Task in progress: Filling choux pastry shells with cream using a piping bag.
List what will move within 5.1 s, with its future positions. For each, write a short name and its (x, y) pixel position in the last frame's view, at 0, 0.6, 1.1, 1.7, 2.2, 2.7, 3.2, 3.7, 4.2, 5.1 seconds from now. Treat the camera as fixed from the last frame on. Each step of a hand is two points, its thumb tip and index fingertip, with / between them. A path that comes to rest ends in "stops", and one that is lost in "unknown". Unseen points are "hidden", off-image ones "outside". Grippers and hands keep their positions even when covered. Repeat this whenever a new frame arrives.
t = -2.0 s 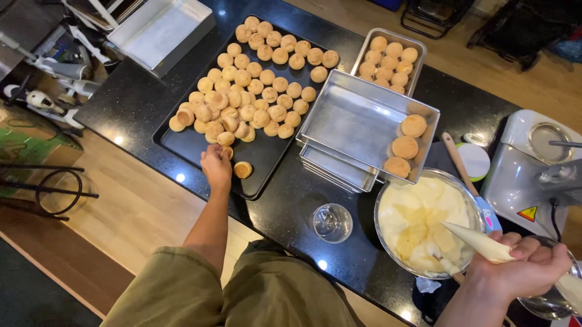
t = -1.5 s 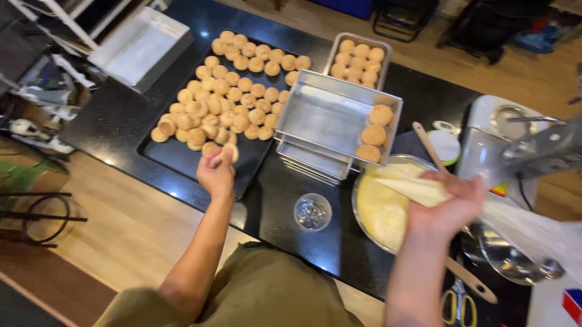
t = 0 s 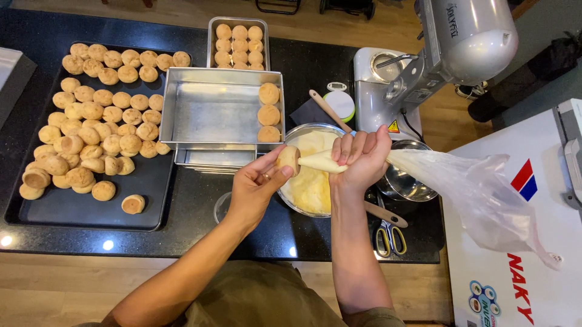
clear piping bag of cream: (414, 165) (410, 167) (411, 169) (422, 188) (441, 225) (443, 233) (436, 225) (424, 216) (247, 190) (228, 201)
golden choux pastry shell: (288, 160) (288, 163) (289, 163) (299, 169) (306, 190) (306, 206) (257, 119) (248, 135) (237, 122) (237, 122)
left hand: (288, 171)/(286, 147) (290, 172)/(289, 148) (290, 174)/(287, 149) (302, 180)/(298, 155) (306, 199)/(313, 177) (299, 216)/(313, 202) (258, 132)/(262, 114) (247, 127)/(241, 123) (185, 150)/(189, 143) (215, 218)/(219, 189)
right hand: (390, 126)/(368, 160) (379, 128)/(361, 161) (375, 131)/(360, 159) (392, 148)/(373, 174) (427, 183)/(402, 203) (430, 192)/(406, 211) (426, 187)/(402, 207) (413, 184)/(392, 206) (257, 189)/(251, 190) (236, 222)/(260, 185)

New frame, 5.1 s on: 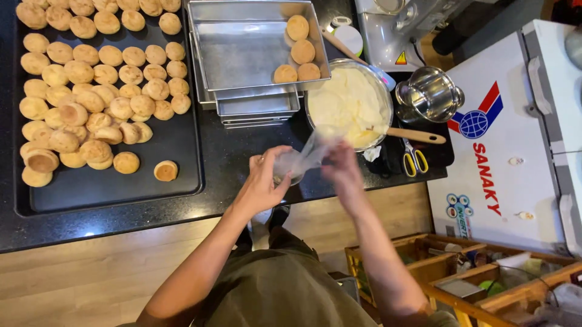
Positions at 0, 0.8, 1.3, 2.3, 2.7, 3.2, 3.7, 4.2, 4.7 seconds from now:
clear piping bag of cream: (302, 159) (306, 160) (307, 172) (283, 178) (281, 179) (278, 184) (329, 178) (339, 175) (343, 173)
white spatula with wooden handle: (400, 133) (400, 133) (400, 133) (400, 133) (400, 133) (388, 138) (398, 120) (396, 115) (371, 139)
clear plastic cup: (288, 169) (292, 179) (292, 179) (292, 179) (292, 179) (290, 178) (345, 168) (358, 163) (368, 159)
left hand: (290, 177)/(289, 149) (262, 162)/(268, 162) (267, 172)/(267, 169) (253, 158)/(261, 160) (233, 176)/(244, 173) (285, 198)/(270, 177) (333, 195)/(314, 141) (343, 189)/(341, 157) (346, 189)/(344, 160)
right hand: (318, 178)/(331, 139) (352, 157)/(357, 159) (351, 162)/(356, 153) (316, 171)/(309, 167) (330, 169)/(323, 167) (401, 129)/(417, 145) (407, 118)/(428, 122) (404, 117)/(422, 131) (380, 137)/(392, 145)

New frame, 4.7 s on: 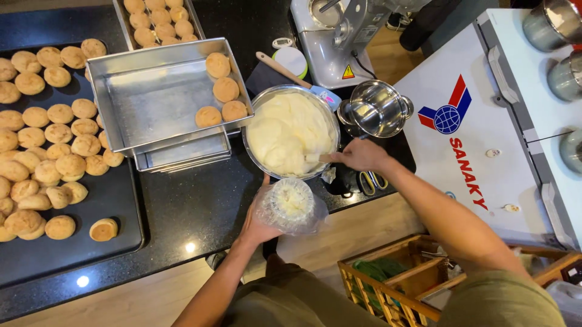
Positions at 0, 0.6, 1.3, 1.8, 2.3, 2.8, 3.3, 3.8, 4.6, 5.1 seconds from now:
clear piping bag of cream: (291, 205) (271, 197) (275, 212) (254, 228) (251, 224) (243, 211) (277, 206) (272, 203) (252, 206) (251, 219)
white spatula with wooden handle: (325, 158) (350, 148) (316, 208) (229, 272) (231, 274) (293, 225) (326, 151) (334, 158) (287, 193) (217, 266)
clear plastic cup: (288, 205) (279, 204) (265, 237) (232, 254) (230, 249) (229, 231) (270, 213) (272, 206) (239, 234) (227, 252)
left hand: (297, 221)/(290, 191) (284, 220)/(269, 188) (283, 230)/(257, 194) (275, 242)/(252, 206) (267, 257)/(250, 211) (260, 235)/(238, 198) (293, 227)/(285, 179) (282, 228)/(265, 186) (275, 222)/(248, 187) (273, 237)/(256, 196)
right hand: (331, 157)/(348, 162) (363, 151)/(367, 167) (336, 168)/(371, 146) (296, 228)/(304, 226) (288, 244)/(311, 244) (367, 178)/(394, 153) (329, 149)/(358, 145) (348, 158)/(357, 175) (311, 159)/(344, 143) (299, 192)/(304, 186)

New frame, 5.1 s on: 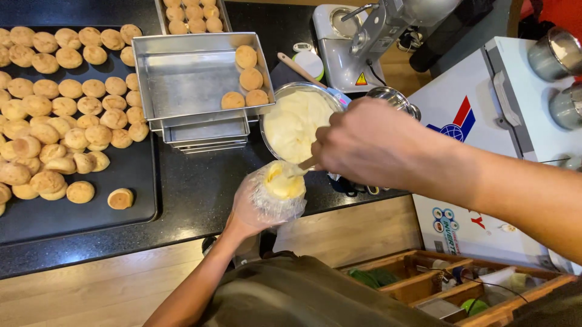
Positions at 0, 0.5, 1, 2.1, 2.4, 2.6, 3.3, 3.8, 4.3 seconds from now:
clear piping bag of cream: (277, 192) (264, 187) (289, 193) (277, 188) (266, 171) (275, 172) (272, 185) (258, 185) (263, 185)
white spatula with wooden handle: (306, 164) (335, 152) (342, 146) (343, 158) (362, 141) (367, 137) (303, 163) (370, 132) (329, 156)
clear plastic cup: (278, 192) (263, 187) (289, 193) (277, 188) (266, 171) (275, 172) (271, 182) (256, 182) (263, 183)
left hand: (296, 210)/(283, 172) (274, 215)/(263, 178) (279, 179)/(293, 174) (285, 214)/(269, 174) (279, 196)/(263, 156) (295, 194)/(288, 158) (285, 212)/(262, 163) (273, 209)/(252, 163) (275, 206)/(260, 167)
right hand: (334, 159)/(338, 155) (363, 158)/(376, 140) (342, 145)/(365, 135) (358, 160)/(364, 176) (381, 144)/(386, 159) (394, 134)/(404, 147) (341, 159)/(345, 150) (397, 140)/(420, 125) (332, 160)/(351, 168)

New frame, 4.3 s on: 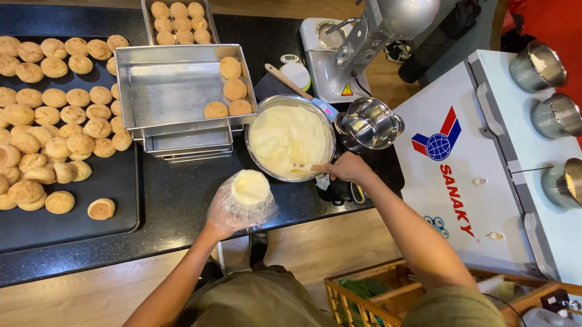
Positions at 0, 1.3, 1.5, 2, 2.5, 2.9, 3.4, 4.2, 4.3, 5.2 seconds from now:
clear piping bag of cream: (247, 198) (272, 177) (257, 177) (237, 212) (240, 210) (246, 211) (251, 211) (249, 197) (251, 199) (276, 199)
white spatula with wooden handle: (316, 168) (363, 170) (376, 157) (312, 167) (313, 168) (338, 171) stops
clear plastic cup: (248, 196) (269, 177) (254, 177) (239, 212) (244, 210) (247, 212) stops
left hand: (259, 219)/(245, 180) (291, 202)/(263, 156) (274, 207)/(245, 162) (248, 219)/(227, 181) (239, 227)/(225, 195) (211, 244)/(213, 222) (210, 223)/(221, 223) (192, 206)/(189, 211) (195, 208)/(192, 213) (255, 204)/(252, 199)
right hand: (318, 172)/(338, 180) (391, 181)/(408, 175) (402, 164)/(413, 162) (313, 167)/(340, 172) (329, 163)/(330, 174) (301, 209)/(285, 213) (282, 195)/(275, 200) (314, 171)/(304, 168) (315, 173)/(305, 169) (235, 228)/(244, 192)

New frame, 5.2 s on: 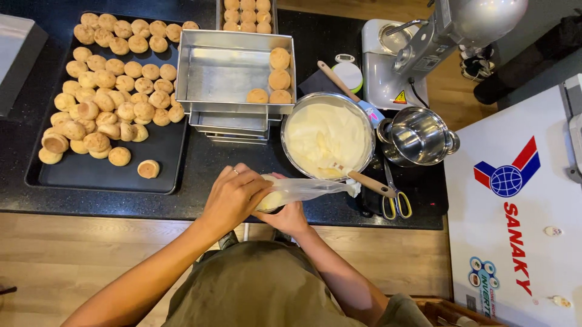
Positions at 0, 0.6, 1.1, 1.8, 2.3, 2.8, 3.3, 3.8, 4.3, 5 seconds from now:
clear piping bag of cream: (289, 192) (354, 150) (371, 117) (394, 94) (388, 117) (387, 125) (410, 142) (412, 147) (403, 149) (399, 150)
golden choux pastry shell: (148, 169) (148, 169) (148, 169) (148, 169) (148, 169) (148, 169) (148, 169) (148, 169) (154, 168) (166, 158)
clear plastic cup: (268, 203) (267, 189) stops
left hand: (267, 192)/(267, 186) (328, 124)/(308, 114) (426, 108)/(407, 79) (380, 98)/(380, 67) (369, 136)/(380, 120) (379, 141)/(385, 106) (386, 160)/(401, 113) (386, 164)/(393, 122) (167, 165)/(141, 159) (168, 160)/(159, 154)
right hand: (250, 212)/(265, 180) (285, 204)/(311, 150) (343, 122)/(341, 94) (418, 67)/(385, 63) (413, 87)/(402, 70) (414, 116)/(404, 101) (444, 132)/(418, 120) (454, 140)/(434, 129) (437, 148)/(437, 145) (432, 149)/(427, 143)

